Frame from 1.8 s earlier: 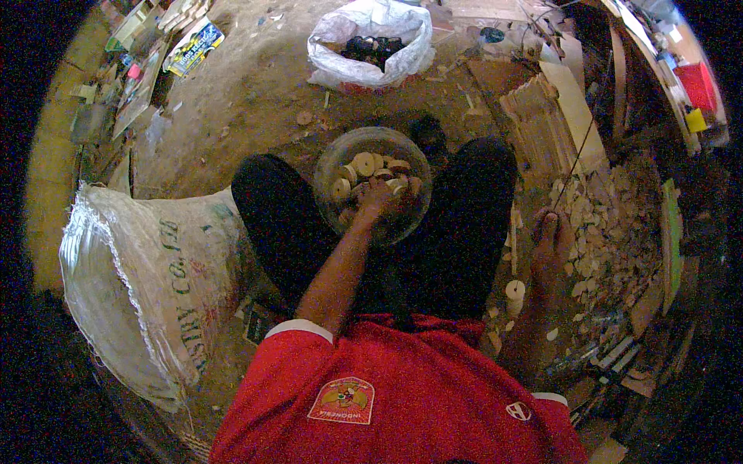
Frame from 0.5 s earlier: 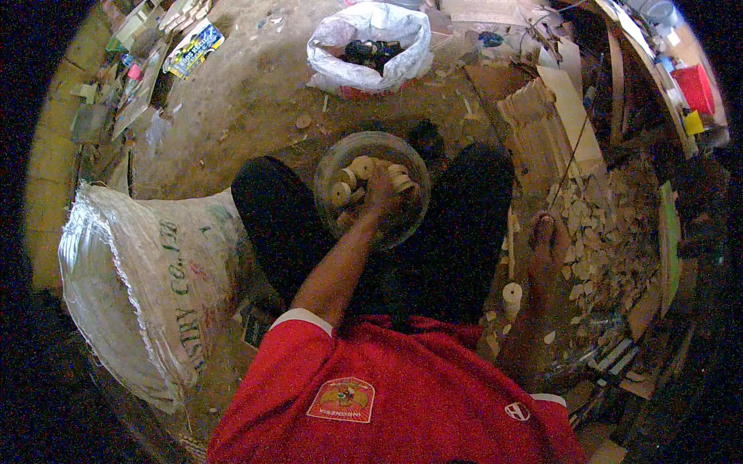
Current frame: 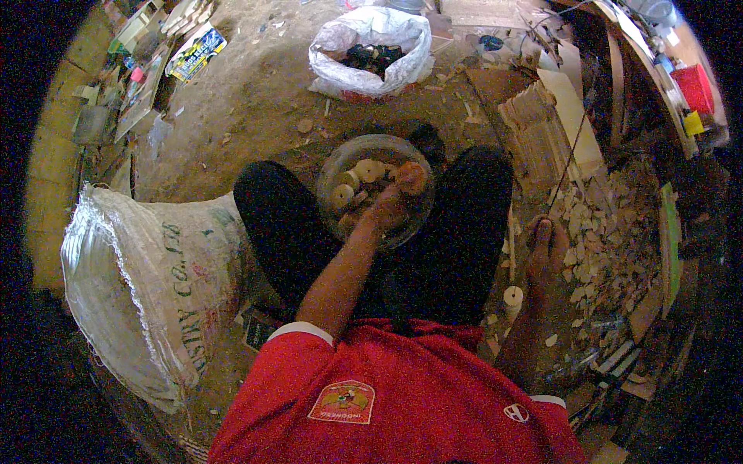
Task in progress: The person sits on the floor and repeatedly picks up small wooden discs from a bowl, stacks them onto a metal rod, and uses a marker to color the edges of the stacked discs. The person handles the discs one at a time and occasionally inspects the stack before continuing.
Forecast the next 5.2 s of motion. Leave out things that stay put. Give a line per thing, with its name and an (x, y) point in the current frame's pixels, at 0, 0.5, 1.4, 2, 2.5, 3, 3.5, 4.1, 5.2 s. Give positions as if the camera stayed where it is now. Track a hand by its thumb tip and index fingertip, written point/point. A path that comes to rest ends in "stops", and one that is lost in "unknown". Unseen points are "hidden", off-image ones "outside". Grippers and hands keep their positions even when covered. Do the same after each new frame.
metal rod with threaded wooden discs: (546, 220) (545, 223) (468, 244) (464, 243) (462, 246) (464, 248) (471, 245) (572, 227) (567, 219)
short stack of wooden discs: (407, 179) (410, 183) (375, 70) (397, 98) (381, 92) (386, 103) (464, 231) hidden hidden
left hand: (407, 174)/(412, 172) (416, 182)/(425, 185) (408, 108)/(344, 51) (405, 138)/(363, 55) (391, 109)/(353, 75) (408, 128)/(362, 85) (436, 147)/(424, 109) (604, 197)/(589, 190) (384, 186)/(382, 183)
right hand: (544, 223)/(537, 223) (542, 222)/(532, 229) (466, 241)/(466, 251) (462, 245)/(460, 256) (461, 248)/(457, 252) (462, 251)/(459, 246) (473, 260)/(468, 248) (574, 251)/(564, 230) (579, 215)/(570, 212)

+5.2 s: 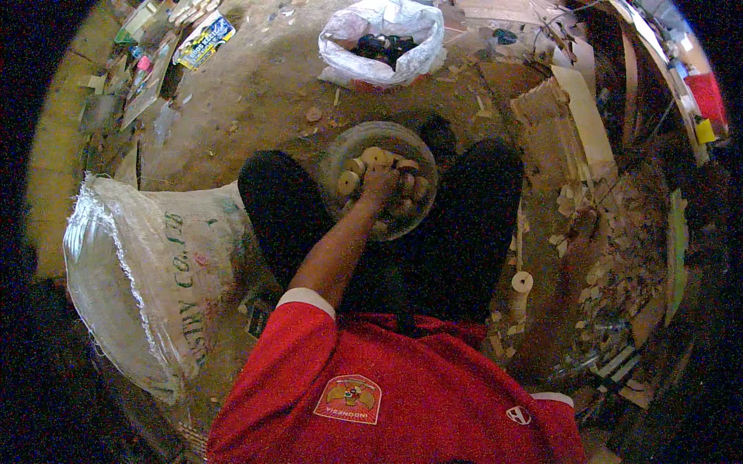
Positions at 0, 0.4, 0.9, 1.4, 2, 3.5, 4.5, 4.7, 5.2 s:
metal rod with threaded wooden discs: (579, 218) (584, 221) (575, 217) (573, 219) (570, 218) (567, 215) (557, 212) stops
short stack of wooden discs: hidden hidden hidden hidden (374, 149) (393, 168) (369, 194) (367, 197) (419, 187)
left hand: (394, 176)/(392, 174) (381, 158)/(365, 145) (385, 168)/(364, 141) (379, 167)/(370, 142) (385, 163)/(369, 155) (385, 178)/(380, 169) (367, 204)/(363, 187) (371, 208)/(369, 185) (427, 182)/(433, 179)
right hand: (592, 215)/(583, 211) (591, 217)/(583, 215) (580, 216)/(571, 216) (577, 216)/(570, 216) (574, 214)/(562, 220) (567, 214)/(555, 217) stops

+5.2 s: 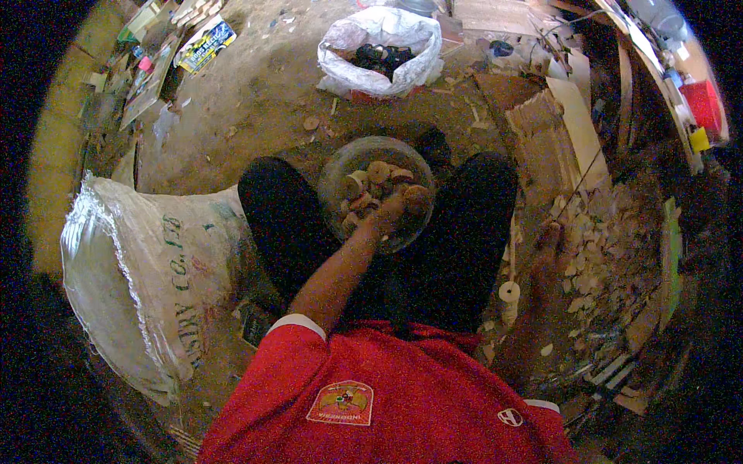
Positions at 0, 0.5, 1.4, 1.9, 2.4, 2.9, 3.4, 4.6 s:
clear plastic bowl of wooden discs: (376, 194) (376, 194) (376, 194) (376, 194) (376, 194) (376, 194) (376, 194) (392, 199)
metal rod with threaded wooden discs: (551, 225) (546, 221) (459, 266) (459, 265) (454, 266) (454, 266) (484, 269) (601, 333)
short stack of wooden discs: (413, 198) (418, 201) (373, 86) (370, 86) (380, 103) (374, 105) (474, 224) hidden
left hand: (421, 193)/(427, 191) (420, 194)/(429, 194) (410, 123)/(339, 63) (420, 136)/(331, 61) (419, 156)/(346, 53) (338, 88)/(340, 65) (457, 206)/(445, 152) (403, 149)/(390, 116)
right hand: (554, 224)/(544, 225) (547, 219)/(536, 223) (456, 264)/(452, 270) (457, 265)/(453, 269) (452, 267)/(449, 273) (451, 266)/(448, 271) (479, 252)/(475, 250) (626, 284)/(622, 270)

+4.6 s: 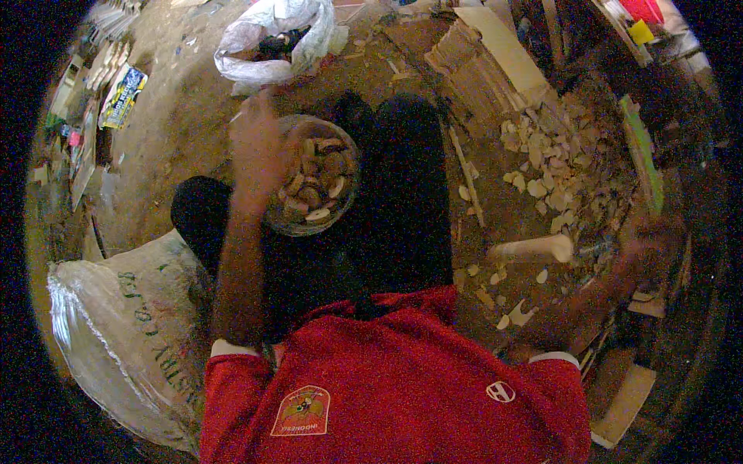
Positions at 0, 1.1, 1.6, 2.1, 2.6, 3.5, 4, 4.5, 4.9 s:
clear plastic bowl of wooden discs: (305, 175) (249, 83) (181, 150) (181, 166) stops
metal rod with threaded wooden discs: (586, 247) (563, 221) (590, 169) outside (220, 58) (242, 99) (240, 126) stops
paintbrush with red-tipped handle: hidden hidden hidden hidden hidden hidden (390, 133) (389, 115) (389, 117)
left hand: (307, 122)/(285, 95) (205, 112)/(198, 112) (168, 169)/(166, 185) (186, 180)/(175, 202) (183, 169)/(160, 194) (239, 96)/(235, 97) (219, 121)/(212, 121) stops
right hand: (597, 187)/(589, 173) (656, 101)/(651, 101) (571, 39)/(571, 47) outside unknown

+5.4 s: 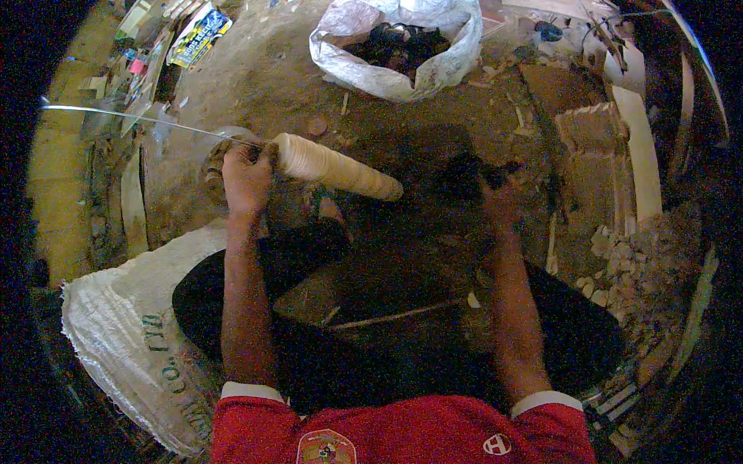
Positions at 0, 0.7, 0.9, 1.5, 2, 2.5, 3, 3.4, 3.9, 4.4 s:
metal rod with threaded wooden discs: (302, 159) (300, 154) (294, 154) (292, 145) (296, 147) (298, 149) (298, 147) (292, 150) (293, 147) (296, 144)
paintbrush with red-tipped handle: (492, 173) (366, 134) (433, 185) hidden hidden hidden hidden hidden hidden (374, 156)
left hand: (274, 143)/(269, 145) (277, 137)/(272, 137) (264, 137)/(259, 136) (259, 127)/(248, 132) (266, 126)/(257, 134) (261, 130)/(253, 135) (262, 129)/(253, 134) (256, 135)/(247, 135) (259, 133)/(248, 134) (264, 129)/(258, 132)
right hand: (482, 178)/(495, 170) (357, 152)/(364, 130) (411, 184)/(417, 170) unknown

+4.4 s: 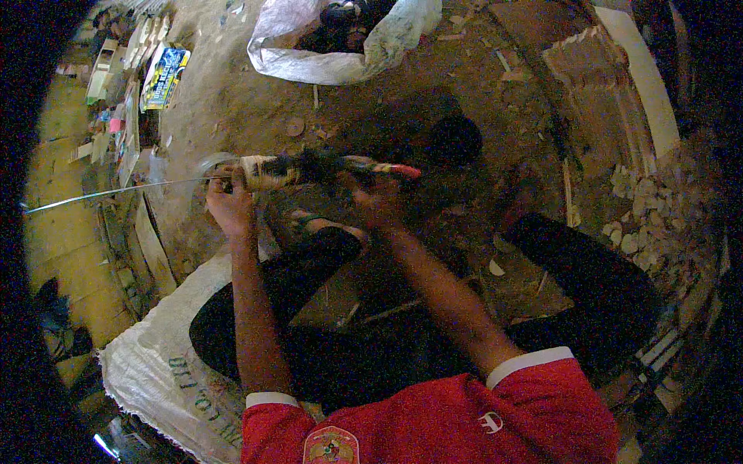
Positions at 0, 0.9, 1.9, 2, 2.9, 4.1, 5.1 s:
metal rod with threaded wooden discs: (274, 172) (279, 166) (278, 166) (278, 168) (280, 164) (288, 162) (286, 165)
paintbrush with red-tipped handle: (358, 166) (409, 155) (364, 154) (382, 161) (384, 152) (371, 188) (371, 175)
left hand: (239, 166)/(235, 169) (244, 160)/(236, 164) (241, 160)/(232, 172) (239, 159)/(231, 170) (252, 156)/(244, 164) (257, 152)/(251, 160) (260, 153)/(253, 169)
right hand: (352, 177)/(355, 167) (379, 155)/(397, 153) (346, 164)/(360, 158) (367, 166)/(380, 163) (363, 154)/(382, 150) (347, 179)/(362, 170) (343, 186)/(359, 172)

